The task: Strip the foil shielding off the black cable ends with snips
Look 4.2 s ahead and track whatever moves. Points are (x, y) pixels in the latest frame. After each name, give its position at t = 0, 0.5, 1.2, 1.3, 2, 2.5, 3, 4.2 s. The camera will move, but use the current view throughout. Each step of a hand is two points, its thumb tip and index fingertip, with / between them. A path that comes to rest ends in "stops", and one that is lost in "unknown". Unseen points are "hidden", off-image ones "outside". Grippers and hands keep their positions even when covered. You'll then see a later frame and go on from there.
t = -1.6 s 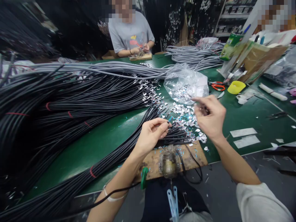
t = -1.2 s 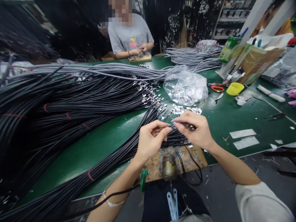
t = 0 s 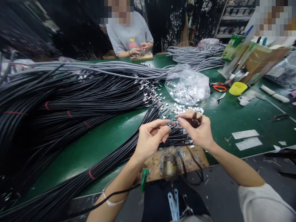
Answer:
dark thread snips: (196, 120) (188, 118) (190, 123) (192, 122) (191, 131) (185, 132) (185, 131) (191, 116)
single black cable: (161, 128) (162, 129) (162, 131) (163, 132) (157, 131) (156, 133) (155, 133) (164, 128)
left hand: (170, 126)/(172, 124) (172, 128)/(174, 122) (176, 129)/(170, 132) (176, 130)/(170, 132) (165, 126)/(164, 128) (162, 128)/(162, 131) (163, 129)/(162, 131) (172, 128)/(173, 125)
right hand: (176, 121)/(173, 121) (173, 124)/(173, 127) (175, 124)/(175, 126) (175, 124)/(175, 126) (177, 128)/(172, 118) (171, 129)/(162, 123) (172, 129)/(164, 124) (174, 122)/(178, 123)

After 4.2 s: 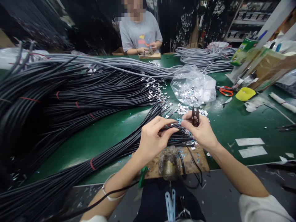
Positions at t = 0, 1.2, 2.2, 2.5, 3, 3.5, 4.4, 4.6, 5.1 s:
dark thread snips: (196, 118) (194, 122) (193, 134) (197, 134) (200, 129) (192, 122) (194, 131) stops
single black cable: (167, 127) (166, 128) (166, 130) (165, 128) (165, 128) (166, 131) (162, 129) (163, 129) (161, 130)
left hand: (176, 128)/(176, 125) (174, 127)/(174, 131) (174, 128)/(173, 132) (173, 127)/(172, 129) (171, 126)/(173, 132) (174, 131)/(173, 133) (167, 129)/(172, 125) (168, 128)/(172, 123) (169, 126)/(169, 131)
right hand: (178, 122)/(182, 124) (181, 121)/(179, 124) (183, 126)/(180, 125) (183, 126)/(181, 126) (183, 127)/(180, 125) (179, 126)/(176, 127) (179, 127)/(171, 124) (179, 126)/(171, 124) (181, 126)/(174, 123)

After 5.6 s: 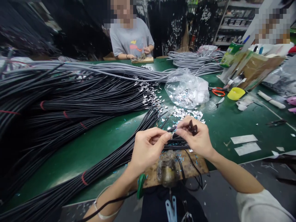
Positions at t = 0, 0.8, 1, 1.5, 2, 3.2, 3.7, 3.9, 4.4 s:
dark thread snips: (192, 129) (196, 116) (194, 124) (189, 129) (190, 127) (189, 121) (191, 129) (190, 130) (194, 114)
left hand: (171, 134)/(170, 140) (170, 132)/(166, 146) (169, 130)/(165, 144) (173, 131)/(169, 143) (172, 131)/(166, 144) (171, 133)/(171, 137) (170, 129)/(160, 144) (170, 129)/(161, 144) (168, 128)/(166, 133)
right hand: (175, 131)/(177, 131) (185, 118)/(187, 121) (180, 123)/(182, 125) (178, 126)/(180, 131) (174, 136)/(178, 137) (176, 128)/(179, 132) (177, 127)/(177, 129) (175, 131)/(177, 133) (180, 117)/(181, 119)

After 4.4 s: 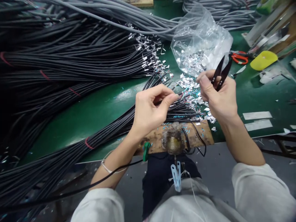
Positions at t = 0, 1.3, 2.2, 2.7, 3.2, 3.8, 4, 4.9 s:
dark thread snips: (221, 74) (210, 93) (217, 88) (215, 95) (215, 94) (216, 101) (208, 106) (217, 101)
single black cable: (167, 99) (171, 100) (172, 100) (173, 101) (172, 102) (172, 101) (172, 102) (176, 108)
left hand: (178, 94)/(175, 101) (183, 92)/(168, 111) (184, 94)/(177, 109) (184, 98)/(181, 106) (182, 99)/(180, 103) (183, 98)/(182, 101) (182, 98)/(181, 101) (186, 101)/(171, 118)
right hand: (199, 78)/(196, 84) (186, 95)/(190, 96) (204, 77)/(198, 88) (196, 92)/(191, 91) (194, 93)/(192, 94) (199, 94)/(195, 86) (196, 97)/(191, 92) (196, 101)/(185, 101)

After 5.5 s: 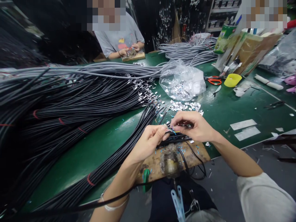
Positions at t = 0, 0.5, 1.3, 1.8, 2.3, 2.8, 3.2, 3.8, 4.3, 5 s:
dark thread snips: (186, 124) (190, 122) (186, 118) (186, 121) (187, 126) (187, 124) (189, 123) (186, 118) (204, 98) hidden
single black cable: (162, 132) (165, 135) (165, 137) (165, 137) (163, 132) (162, 130) (162, 131) (168, 131) (172, 142) hidden
left hand: (169, 126)/(160, 141) (173, 128)/(163, 144) (173, 130)/(163, 146) (172, 131)/(163, 147) (167, 126)/(161, 141) (164, 125)/(160, 140) (166, 124)/(161, 140) (165, 131)/(177, 122) (173, 138)/(184, 142) (153, 122)/(151, 120)
right hand: (173, 129)/(172, 129) (174, 127)/(173, 129) (175, 126)/(171, 133) (176, 134)/(173, 133) (178, 127)/(177, 130) (173, 128)/(167, 127) (173, 125)/(172, 127) (173, 124)/(175, 127) (192, 97)/(189, 100) (179, 94)/(176, 94)

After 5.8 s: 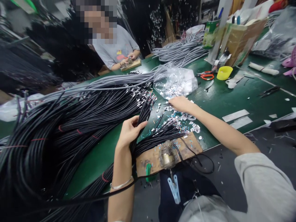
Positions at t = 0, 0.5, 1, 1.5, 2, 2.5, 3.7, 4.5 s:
red-tied bundle of black cables: (105, 177) (106, 176) (102, 179) (100, 179) (51, 199) (101, 203) hidden (121, 193)
left hand: (148, 121)/(147, 120) (143, 121)/(143, 123) (135, 126)/(139, 126) (115, 170)/(106, 166) (67, 200)/(69, 215) (104, 208)/(109, 221) unknown

